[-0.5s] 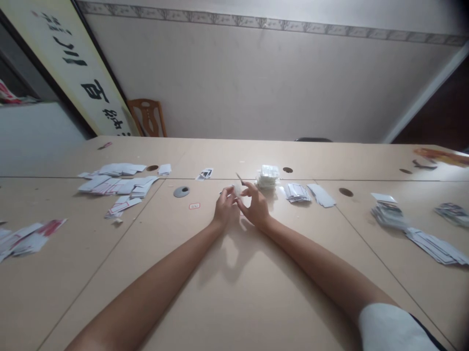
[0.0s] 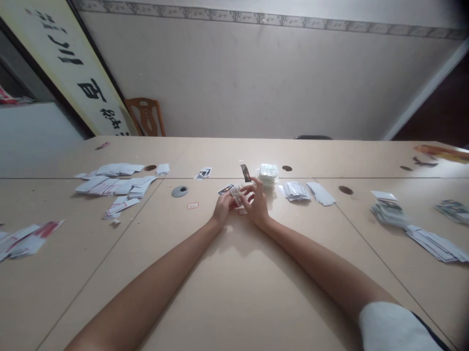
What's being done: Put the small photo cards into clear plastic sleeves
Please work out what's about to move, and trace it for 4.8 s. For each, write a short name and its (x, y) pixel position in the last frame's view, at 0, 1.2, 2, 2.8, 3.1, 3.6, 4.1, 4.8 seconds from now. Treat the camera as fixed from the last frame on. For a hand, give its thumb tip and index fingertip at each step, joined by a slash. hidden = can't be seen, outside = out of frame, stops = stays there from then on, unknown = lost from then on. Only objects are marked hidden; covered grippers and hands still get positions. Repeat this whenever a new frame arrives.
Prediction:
small dark photo card: (245, 173) (266, 183) (265, 183) (265, 184) (265, 184) (267, 181) stops
clear plastic sleeve with gold print: (237, 197) (251, 204) (253, 203) (252, 205) (252, 205) (251, 207) stops
left hand: (238, 197)/(243, 193) (248, 202)/(246, 190) (254, 206)/(258, 200) (252, 205)/(257, 206) (252, 205)/(255, 211) (242, 195)/(246, 197) (220, 187)/(230, 192) (224, 188)/(233, 192)
right hand: (242, 195)/(249, 178) (261, 199)/(272, 188) (258, 202)/(269, 188) (256, 203)/(268, 188) (256, 204)/(268, 189) (259, 201)/(270, 184) (257, 203)/(267, 185) (257, 203)/(266, 182)

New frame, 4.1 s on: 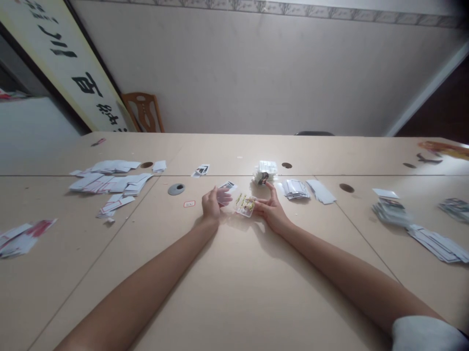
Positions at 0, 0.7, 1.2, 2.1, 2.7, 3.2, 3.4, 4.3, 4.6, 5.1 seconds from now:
left hand: (217, 185)/(227, 190) (221, 186)/(231, 190) (228, 187)/(234, 189) (230, 188)/(233, 190) (229, 188)/(232, 190) (229, 189)/(233, 191) (233, 191)/(234, 192) (247, 201)/(247, 199) (246, 207)/(242, 195) (248, 209)/(244, 200)

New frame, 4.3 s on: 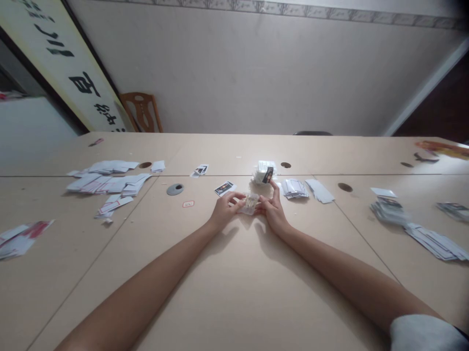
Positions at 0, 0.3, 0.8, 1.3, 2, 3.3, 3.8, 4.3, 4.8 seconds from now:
small dark photo card: (268, 175) (269, 174) (265, 171) (265, 170) (266, 172) (265, 172) (265, 173) (267, 175) (251, 203)
left hand: (246, 201)/(246, 199) (245, 207)/(242, 195) (247, 209)/(243, 200) (248, 210)/(245, 201) (247, 205)/(247, 197) stops
right hand: (257, 196)/(269, 181) (254, 202)/(269, 180) (257, 204)/(267, 179) (257, 204)/(266, 178) (257, 204)/(268, 179) (256, 202)/(268, 180) (257, 202)/(268, 180) (258, 198)/(270, 181) (257, 199)/(261, 204)

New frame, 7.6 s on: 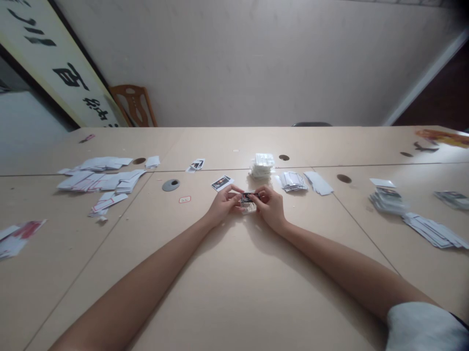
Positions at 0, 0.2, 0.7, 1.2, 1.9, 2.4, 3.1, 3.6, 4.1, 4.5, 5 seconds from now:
right hand: (250, 194)/(256, 198) (250, 195)/(256, 198) (251, 195)/(255, 197) (251, 195)/(255, 196) (251, 195)/(255, 196) (251, 195)/(255, 196) (251, 195)/(255, 196) (251, 194)/(256, 194) (252, 193)/(259, 188) stops

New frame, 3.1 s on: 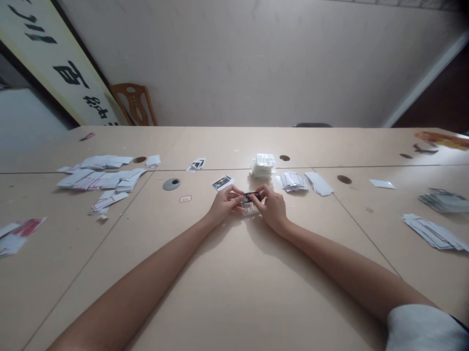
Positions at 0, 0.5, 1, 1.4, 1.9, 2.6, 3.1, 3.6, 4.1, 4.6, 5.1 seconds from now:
left hand: (247, 196)/(241, 197) (246, 196)/(239, 196) (246, 195)/(238, 195) (244, 194)/(238, 195) (245, 194)/(238, 195) (245, 193)/(239, 194) (245, 191)/(239, 193) (247, 199)/(240, 191) (244, 195)/(238, 189) (223, 186)/(225, 181) (222, 192)/(224, 185)
right hand: (252, 195)/(256, 196) (252, 194)/(257, 194) (253, 193)/(260, 188) (256, 193)/(261, 191) (258, 193)/(262, 191) (259, 191)/(260, 188) (259, 189)/(258, 192) (258, 194)/(255, 190) (253, 194)/(253, 185) (242, 208)/(248, 182) (243, 210)/(242, 188)

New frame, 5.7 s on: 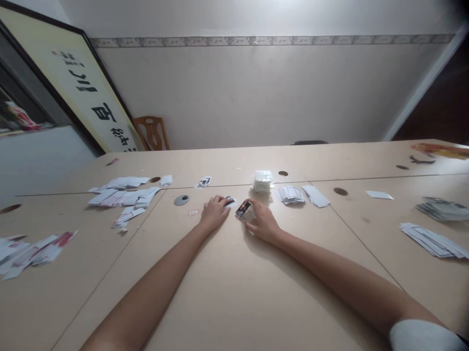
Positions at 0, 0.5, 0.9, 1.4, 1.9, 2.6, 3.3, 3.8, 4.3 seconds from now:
small dark photo card: (243, 209) (247, 206) (274, 210) (370, 203) (364, 206) (355, 211) stops
clear plastic sleeve with gold print: (246, 213) (250, 210) (279, 215) (373, 209) (368, 212) (361, 216) stops
small dark photo card: (229, 201) (227, 199) (222, 196) (223, 196) (224, 197) (243, 206) stops
left hand: (230, 206)/(230, 199) (224, 199)/(227, 194) (225, 199)/(223, 192) (224, 200)/(224, 194) (225, 199)/(226, 195) (241, 210)/(245, 203) (242, 211)/(245, 212) (242, 209)/(244, 209) (244, 209)/(246, 205)
right hand: (245, 221)/(246, 201) (249, 216)/(250, 203) (278, 223)/(284, 203) (362, 212)/(386, 202) unknown

